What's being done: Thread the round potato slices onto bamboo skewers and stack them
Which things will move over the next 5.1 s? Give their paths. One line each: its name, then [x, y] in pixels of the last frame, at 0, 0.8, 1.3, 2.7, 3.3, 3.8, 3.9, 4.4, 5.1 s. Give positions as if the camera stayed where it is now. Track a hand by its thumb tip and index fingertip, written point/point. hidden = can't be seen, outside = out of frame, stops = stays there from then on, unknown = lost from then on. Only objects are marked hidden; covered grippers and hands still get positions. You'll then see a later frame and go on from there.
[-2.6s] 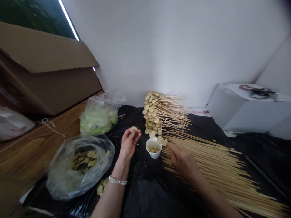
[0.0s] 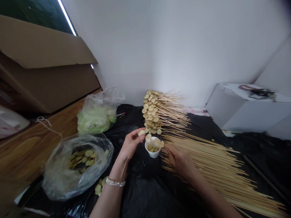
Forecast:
left hand: [146, 136]/[145, 129] [149, 138]/[149, 131] [150, 139]/[149, 129] [143, 134]/[142, 130] [143, 133]/[142, 131] [142, 132]/[142, 130] [142, 132]/[142, 130] [141, 132]/[140, 130] [140, 132]/[139, 129]

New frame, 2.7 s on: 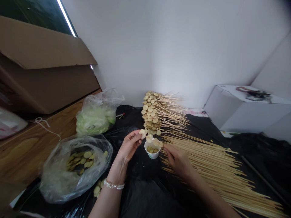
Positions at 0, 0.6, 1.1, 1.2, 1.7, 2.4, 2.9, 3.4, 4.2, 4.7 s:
left hand: [143, 135]/[142, 131] [142, 134]/[142, 132] [142, 133]/[141, 131] [142, 133]/[141, 131] [140, 133]/[139, 131] [140, 133]/[139, 130] [142, 134]/[141, 131] [143, 134]/[144, 133] [144, 134]/[146, 136] [146, 134]/[147, 136]

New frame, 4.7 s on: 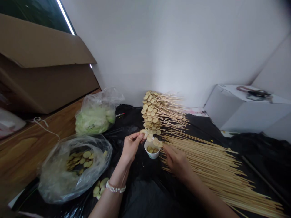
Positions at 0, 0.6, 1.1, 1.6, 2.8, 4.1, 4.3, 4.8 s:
bamboo skewer with potato slices: [158, 143] [157, 142] [159, 140] [176, 122] [158, 98] hidden hidden hidden
round potato slice: [144, 134] [143, 132] [145, 130] [169, 111] hidden hidden hidden hidden
left hand: [145, 134]/[146, 136] [151, 139]/[148, 128] [144, 133]/[145, 129] [147, 134]/[148, 133] [147, 134]/[149, 135] [151, 139]/[152, 135] [151, 141]/[152, 135] [149, 138]/[150, 132]
right hand: [166, 151]/[160, 149] [166, 151]/[159, 146] [168, 149]/[162, 144] [181, 133]/[177, 132] [161, 102]/[159, 101] [169, 160]/[171, 162] [170, 157]/[170, 160] [170, 143]/[170, 145]

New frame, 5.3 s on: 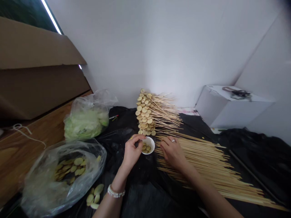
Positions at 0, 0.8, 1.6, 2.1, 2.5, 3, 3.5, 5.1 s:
white paper cup: [147, 146] [146, 142] [149, 148] [154, 139] [146, 141] [141, 146] [147, 146] [141, 152]
bare bamboo skewer: [175, 145] [177, 146] [175, 150] [173, 147] [170, 150] [171, 149] [161, 159] [167, 152]
handful of potato slices: [146, 148] hidden hidden [144, 153] [139, 152] [131, 142] hidden [155, 179]
left hand: [142, 141]/[146, 139] [147, 144]/[146, 138] [147, 142]/[151, 141] [146, 143]/[148, 142] [142, 141]/[142, 141] [136, 141]/[136, 138] unknown
right hand: [162, 146]/[162, 148] [163, 145]/[163, 137] [154, 156]/[159, 149] [158, 148]/[161, 134] [154, 154]/[157, 137] [157, 149]/[159, 135] [154, 155]/[151, 152] [156, 150]/[153, 142]

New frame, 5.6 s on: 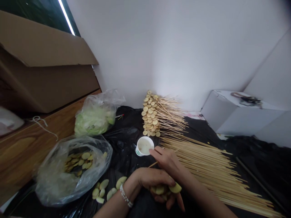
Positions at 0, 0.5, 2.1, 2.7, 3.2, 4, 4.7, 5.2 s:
white paper cup: [145, 147] [137, 147] stops
bare bamboo skewer: [164, 159] [162, 151] [173, 159] [173, 157] [166, 162] [174, 165] [168, 172] [175, 165]
handful of potato slices: [163, 190] [156, 179] [153, 157] [155, 155] stops
left hand: [168, 165]/[183, 179] [164, 165]/[174, 180] [156, 146]/[162, 142] [155, 146]/[161, 144] [155, 144]/[161, 142] [154, 144]/[158, 143] [153, 143]/[160, 140] [153, 143]/[158, 140]
right hand: [155, 154]/[151, 153] [151, 149]/[149, 142] [164, 158]/[159, 158] [162, 153]/[158, 152] [158, 160]/[152, 155] [166, 168]/[166, 171] [164, 176]/[161, 173] [169, 166]/[168, 169]

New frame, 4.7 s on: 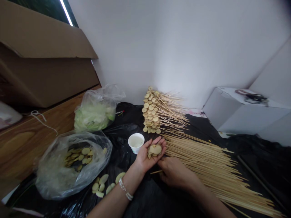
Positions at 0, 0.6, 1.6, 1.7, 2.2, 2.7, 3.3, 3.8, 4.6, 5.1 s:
bare bamboo skewer: [168, 169] [175, 163] [181, 155] [183, 154] [182, 153] [192, 145] [198, 145] [209, 157] [207, 154] [207, 155]
round potato slice: hidden hidden [158, 147] [159, 144] [162, 144] [159, 141] stops
left hand: [153, 140]/[160, 137] [153, 140]/[158, 137] [156, 143]/[160, 142] [157, 142]/[160, 143] [164, 146]/[162, 147] [161, 143]/[158, 143] [161, 144]/[159, 144] [159, 143]/[157, 142] [159, 142]/[157, 141] [160, 142]/[159, 139]
right hand: [164, 173]/[160, 170] [169, 163]/[168, 166] [166, 152]/[160, 148] [168, 153]/[162, 147] [168, 146]/[166, 146] [172, 141]/[171, 144] [166, 142]/[168, 145] [171, 142]/[170, 146] [170, 144]/[169, 148] [169, 145]/[167, 149]

